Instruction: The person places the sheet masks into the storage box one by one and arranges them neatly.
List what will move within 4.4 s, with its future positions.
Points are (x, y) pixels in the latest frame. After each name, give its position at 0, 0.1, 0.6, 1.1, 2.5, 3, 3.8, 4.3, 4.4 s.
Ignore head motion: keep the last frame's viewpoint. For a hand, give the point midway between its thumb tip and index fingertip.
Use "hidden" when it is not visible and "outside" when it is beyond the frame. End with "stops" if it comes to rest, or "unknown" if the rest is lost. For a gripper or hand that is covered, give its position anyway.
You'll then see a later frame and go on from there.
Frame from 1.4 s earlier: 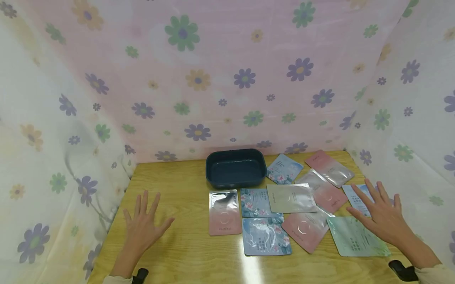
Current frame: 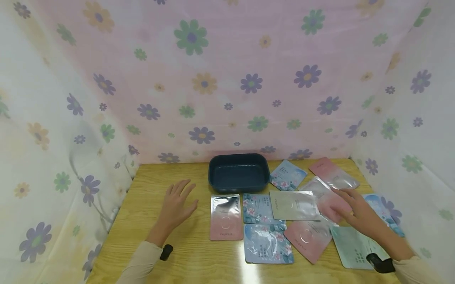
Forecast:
beige and silver sheet mask packet: (295, 205) (295, 205) (295, 205) (295, 205) (290, 205) (290, 205) (291, 198) (291, 191) (288, 189)
left hand: (200, 194) (203, 193) (217, 190) (225, 191) stops
right hand: (337, 198) (334, 197) (318, 193) (311, 194) (311, 200) (314, 197) (318, 188) (317, 180) (314, 178)

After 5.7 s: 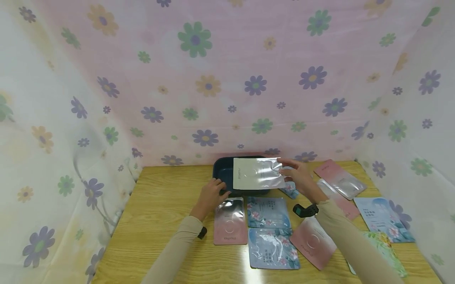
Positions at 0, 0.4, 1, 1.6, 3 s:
beige and silver sheet mask packet: (259, 174) (249, 169) (244, 177) stops
right hand: (283, 165) (273, 163) (264, 167) (263, 173) (288, 177)

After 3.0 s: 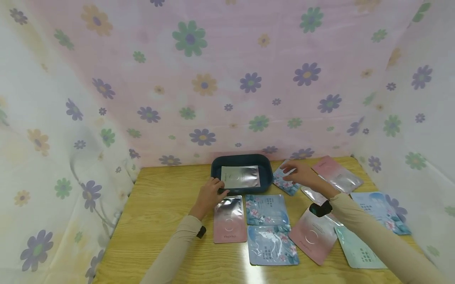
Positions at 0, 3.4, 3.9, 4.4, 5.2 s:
green floral sheet mask packet: (363, 248) (368, 249) (367, 249) (366, 249) (355, 231)
right hand: (286, 174) (387, 254) unknown

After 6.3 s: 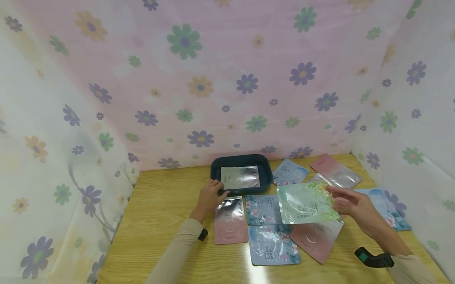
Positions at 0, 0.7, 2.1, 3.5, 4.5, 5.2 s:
green floral sheet mask packet: (308, 204) (288, 196) (258, 178) (238, 175) stops
right hand: (336, 196) (314, 188) (280, 171) (257, 171) (257, 176) (262, 171)

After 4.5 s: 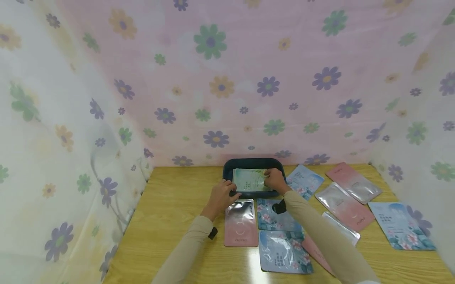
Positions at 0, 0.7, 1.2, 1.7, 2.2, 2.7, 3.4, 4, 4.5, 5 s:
right hand: (271, 180) (277, 176) (292, 183) (305, 192) (319, 203) (331, 211) (341, 224) (341, 231) (339, 234) (343, 232)

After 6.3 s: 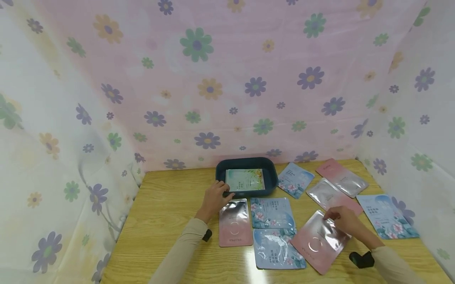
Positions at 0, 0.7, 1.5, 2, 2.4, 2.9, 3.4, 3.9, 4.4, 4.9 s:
pink and silver sheet mask packet: (321, 241) (327, 249) (313, 215) (302, 207) (293, 203) (284, 198) (276, 185) (266, 176) (255, 171) (249, 171)
right hand: (337, 222) (341, 227) (338, 207) (327, 199) (319, 195) (309, 191) (301, 179) (291, 172) (278, 168) (270, 169)

